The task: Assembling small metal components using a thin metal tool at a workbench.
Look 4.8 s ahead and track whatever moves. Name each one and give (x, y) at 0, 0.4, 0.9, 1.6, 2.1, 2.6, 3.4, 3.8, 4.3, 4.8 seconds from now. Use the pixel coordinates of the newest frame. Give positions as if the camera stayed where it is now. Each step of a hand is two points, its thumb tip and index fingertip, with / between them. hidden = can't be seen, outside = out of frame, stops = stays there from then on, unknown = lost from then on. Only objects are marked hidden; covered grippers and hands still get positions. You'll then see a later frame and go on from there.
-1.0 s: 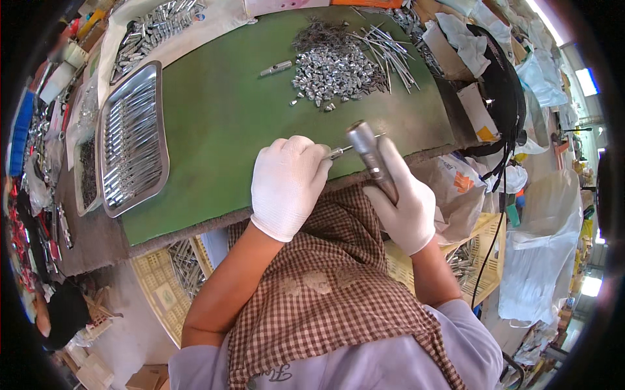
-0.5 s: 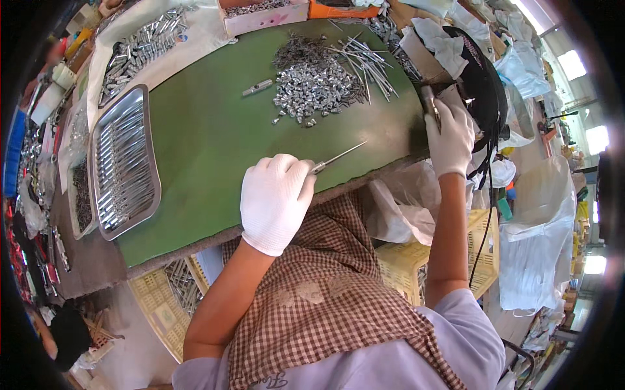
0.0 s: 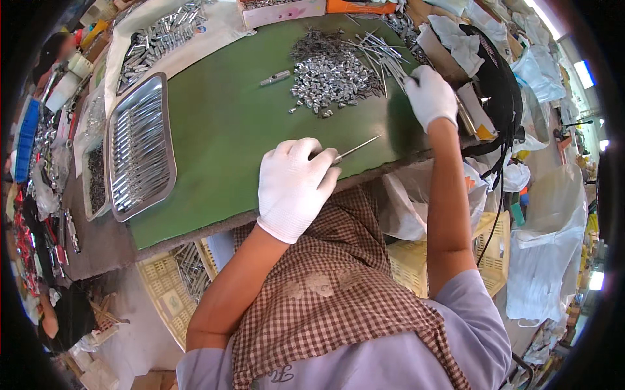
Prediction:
thick steel cylinder tool: (465, 117) (465, 117) (465, 117) (465, 117) (465, 117) (465, 117) (465, 117) (465, 117) (465, 117) (415, 121)
metal handle with thin rod fitted: (337, 159) (315, 154) (124, 165) hidden hidden hidden hidden hidden hidden hidden
short silver metal handle: (275, 78) (275, 78) (275, 78) (276, 78) (327, 157) (329, 159) (329, 158) (325, 159) (325, 157) (330, 157)
thin metal rod: hidden hidden (377, 139) (361, 124) (345, 152) (353, 145) (347, 148) (334, 158) (347, 152) (360, 146)
left hand: (332, 170)/(333, 157) (300, 157)/(296, 153) (122, 171)/(123, 166) (270, 86)/(270, 76) (317, 166)/(318, 159) (318, 168)/(319, 161) (320, 167)/(319, 161) (318, 169)/(315, 162) (316, 168)/(317, 160) (320, 165)/(321, 159)
right hand: (408, 78)/(416, 77) (379, 117)/(383, 111) (368, 130)/(369, 127) (367, 132)/(362, 120) (357, 153)/(354, 149) (358, 143)/(357, 135) (359, 141)/(351, 138) (341, 157)/(335, 148) (358, 154)/(349, 140) (408, 148)/(416, 112)

